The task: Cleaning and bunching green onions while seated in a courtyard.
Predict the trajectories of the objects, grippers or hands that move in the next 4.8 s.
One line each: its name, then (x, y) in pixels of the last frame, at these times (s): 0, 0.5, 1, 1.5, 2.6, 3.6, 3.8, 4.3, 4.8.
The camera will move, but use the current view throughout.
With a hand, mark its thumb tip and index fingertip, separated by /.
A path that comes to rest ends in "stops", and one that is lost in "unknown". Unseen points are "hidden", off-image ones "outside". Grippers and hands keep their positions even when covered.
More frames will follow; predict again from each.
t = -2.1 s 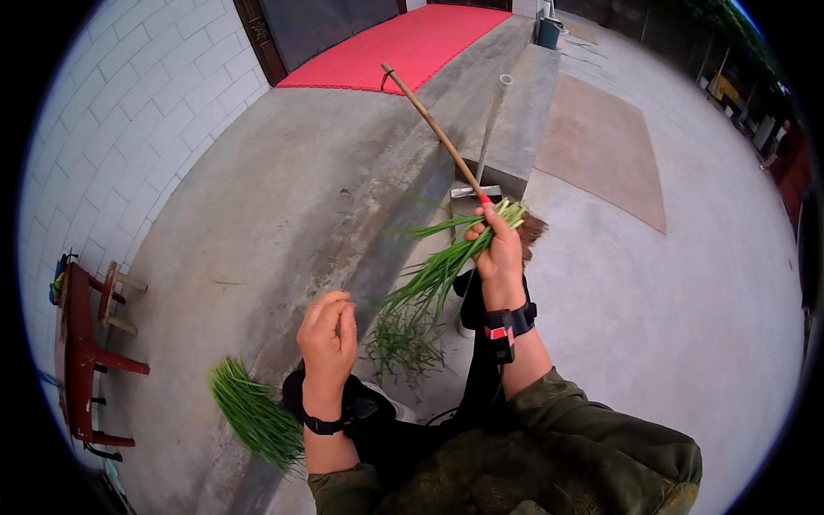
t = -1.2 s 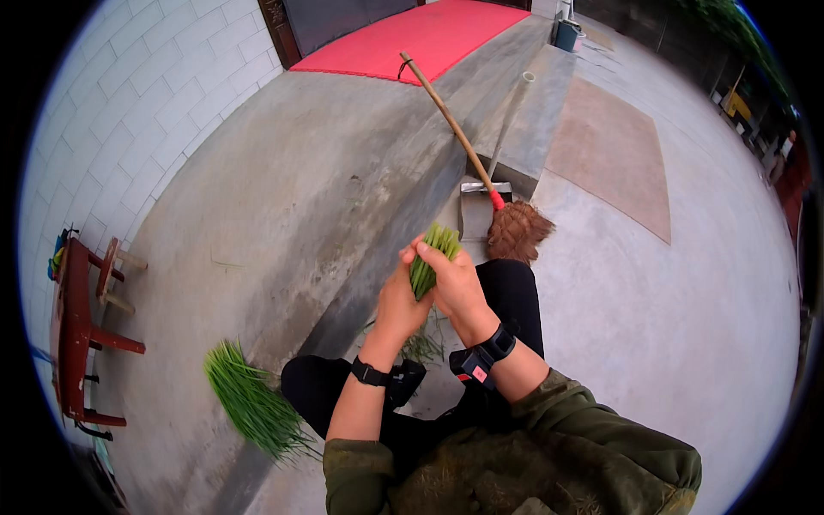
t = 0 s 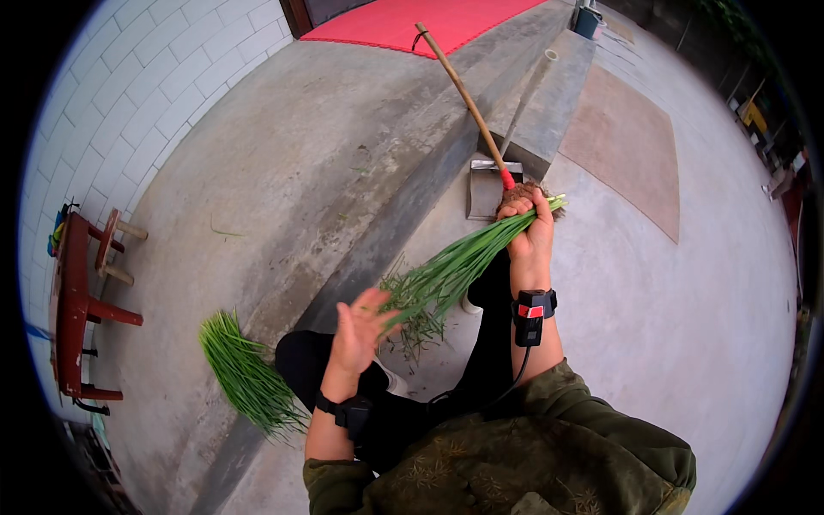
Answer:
small bunch of green onions: (470, 257) (467, 264) (473, 268) (472, 273) (473, 274) (478, 276) (478, 279) (472, 276) (467, 277)
left hand: (339, 300)/(379, 291) (375, 324)/(379, 337) (403, 317)/(403, 313) (419, 319)/(415, 303) (405, 304)/(407, 293) (399, 324)/(407, 309) (398, 322)/(408, 311) (393, 315)/(405, 310) (390, 314)/(403, 306)
right hand: (537, 186)/(533, 195) (544, 192)/(538, 206) (542, 195)/(539, 207) (533, 200)/(532, 212) (528, 203)/(526, 216) (545, 205)/(543, 217) (543, 206)/(541, 218) (538, 207)/(534, 222) (532, 210)/(528, 224)

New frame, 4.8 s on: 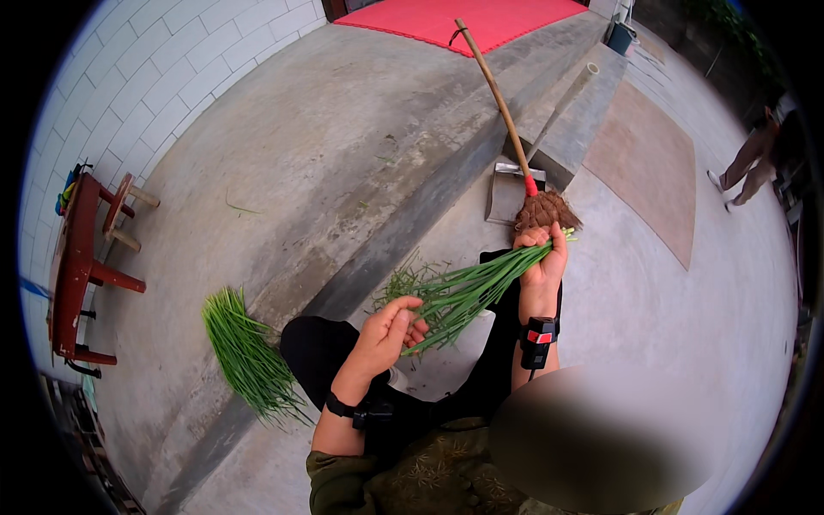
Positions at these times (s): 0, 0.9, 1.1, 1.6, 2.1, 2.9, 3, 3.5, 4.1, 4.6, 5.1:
small bunch of green onions: (487, 281) (477, 274) (478, 275) (480, 281) (488, 291) (473, 279) (470, 276) (483, 262) (480, 257) (462, 244) (465, 248)
left hand: (406, 310)/(419, 303) (406, 310)/(404, 286) (407, 314)/(407, 292) (404, 312)/(407, 299) (403, 310)/(405, 307) (397, 286)/(401, 291) (381, 277)/(386, 285) (390, 308)/(392, 294) (389, 285)/(390, 287) (289, 305)/(298, 320) (406, 316)/(405, 299)
right hand: (557, 220)/(551, 234) (550, 224)/(538, 233) (550, 223)/(538, 232) (553, 221)/(540, 230) (564, 221)/(551, 234) (546, 219)/(535, 232) (546, 218)/(535, 230) (572, 213)/(560, 222) (553, 208)/(542, 218) (535, 199)/(525, 209) (543, 201)/(531, 211)

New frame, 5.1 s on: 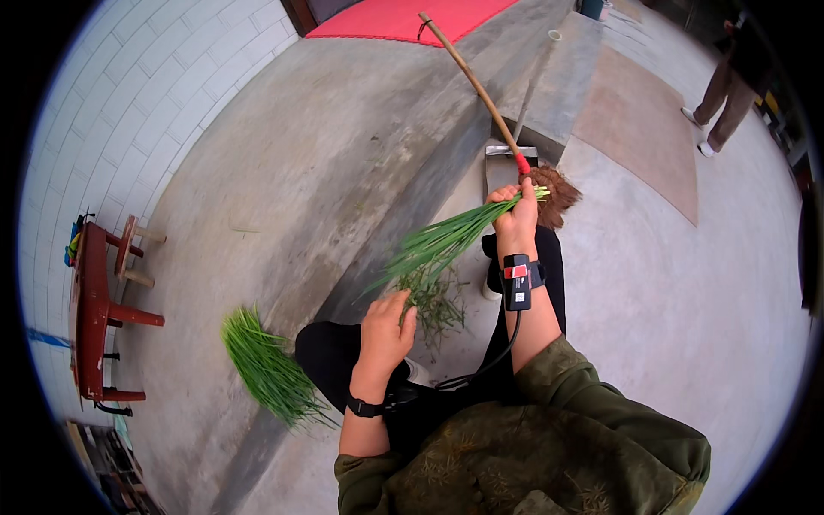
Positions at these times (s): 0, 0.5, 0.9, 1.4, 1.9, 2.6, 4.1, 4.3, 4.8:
small bunch of green onions: (460, 233) (464, 237) (469, 242) (471, 244) (458, 259) (508, 244) (493, 246) (479, 249) (495, 220)
left hand: (409, 307)/(406, 291) (405, 312)/(412, 304) (401, 307)/(401, 291) (438, 281)/(438, 275) (377, 268)/(383, 268) (374, 290)/(372, 286) (437, 291)/(439, 287) (426, 298)/(428, 294) (432, 327)/(434, 319)
right hand: (530, 175)/(519, 186) (532, 180)/(522, 192) (536, 181)/(524, 192) (518, 182)/(506, 197) (511, 187)/(502, 202) (574, 184)/(565, 197) (554, 185)/(542, 194) (544, 184)/(533, 193) (547, 157)/(541, 173)

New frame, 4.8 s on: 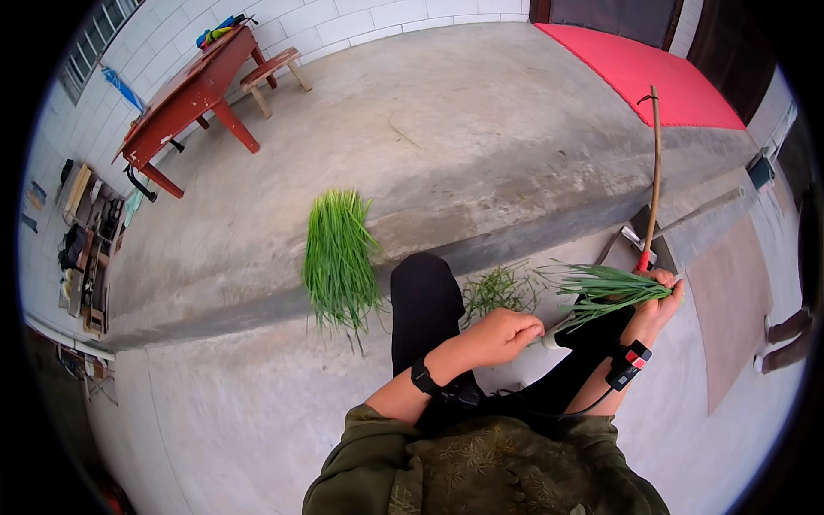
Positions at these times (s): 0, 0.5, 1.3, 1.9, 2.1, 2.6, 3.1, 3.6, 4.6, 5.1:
small bunch of green onions: (615, 288) (619, 277) (552, 276) (423, 278) (393, 283) (341, 290) (336, 294) (337, 293) (347, 282) (332, 238)
left hand: (538, 331)/(540, 327) (516, 330)/(517, 327) (431, 334)/(437, 328) (319, 304)/(317, 300) (324, 300)/(321, 297) (309, 283)/(309, 283) (312, 270)/(317, 272) (311, 269)/(317, 273) (321, 282)/(317, 271) (334, 238)/(328, 223)
right hand: (681, 273)/(671, 281) (690, 257)/(678, 268) (637, 207)/(625, 221) (452, 191)/(446, 207) (397, 210)/(399, 222) (322, 255)/(324, 260) (319, 264)/(320, 266) (321, 266)/(324, 265) (331, 246)/(335, 249) (318, 204)/(321, 209)

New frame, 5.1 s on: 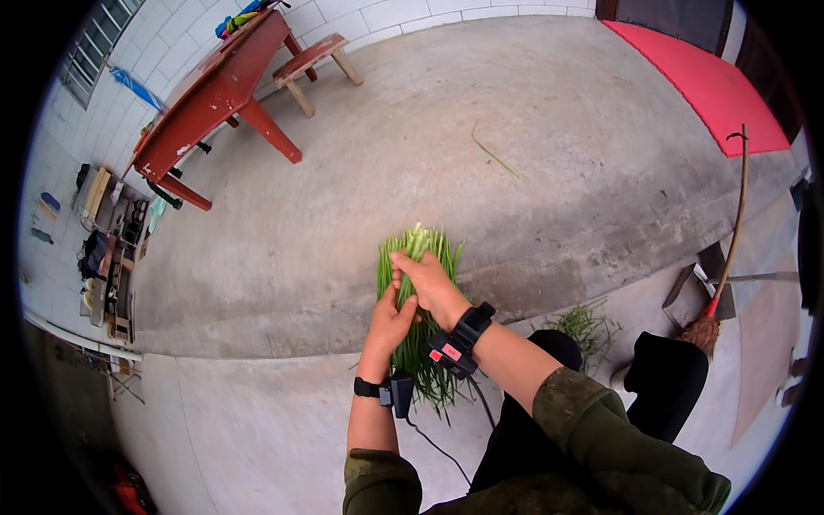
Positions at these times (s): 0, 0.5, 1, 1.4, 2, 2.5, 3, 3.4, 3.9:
left hand: (416, 296)/(404, 271) (415, 287)/(402, 276) (381, 262)/(378, 264) (373, 262)/(373, 263) (379, 259)/(375, 258) (378, 254)/(381, 256) (379, 257)/(376, 254) (372, 256)/(373, 253) (386, 257)/(386, 256)
right hand: (397, 255)/(399, 258) (416, 244)/(414, 243) (399, 262)/(395, 260) (398, 260)/(393, 260) (399, 263)/(393, 263) (401, 262)/(395, 263) (399, 264)/(392, 264) (399, 263)/(393, 264) (395, 258)/(392, 257)

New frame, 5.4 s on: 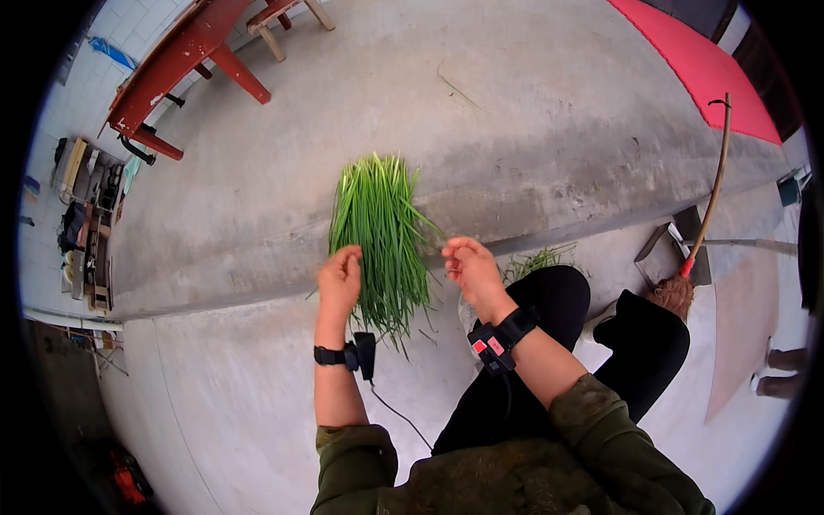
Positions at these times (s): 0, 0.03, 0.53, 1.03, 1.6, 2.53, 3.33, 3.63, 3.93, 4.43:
left hand: (358, 258)/(362, 250) (364, 265)/(368, 257) (432, 326)/(427, 318) (442, 325)/(443, 324) (399, 222)/(411, 224) (357, 286)/(359, 282) (409, 328)/(414, 331) (372, 305)/(371, 302) (358, 302)/(359, 299) (309, 282)/(313, 278)
right hand: (457, 244)/(450, 244) (454, 250)/(447, 250) (435, 281)/(435, 290) (424, 281)/(424, 285) (437, 265)/(437, 270) (426, 292)/(426, 295) (419, 292)/(419, 292) (425, 282)/(429, 272) (425, 282)/(427, 275) (462, 242)/(462, 237)

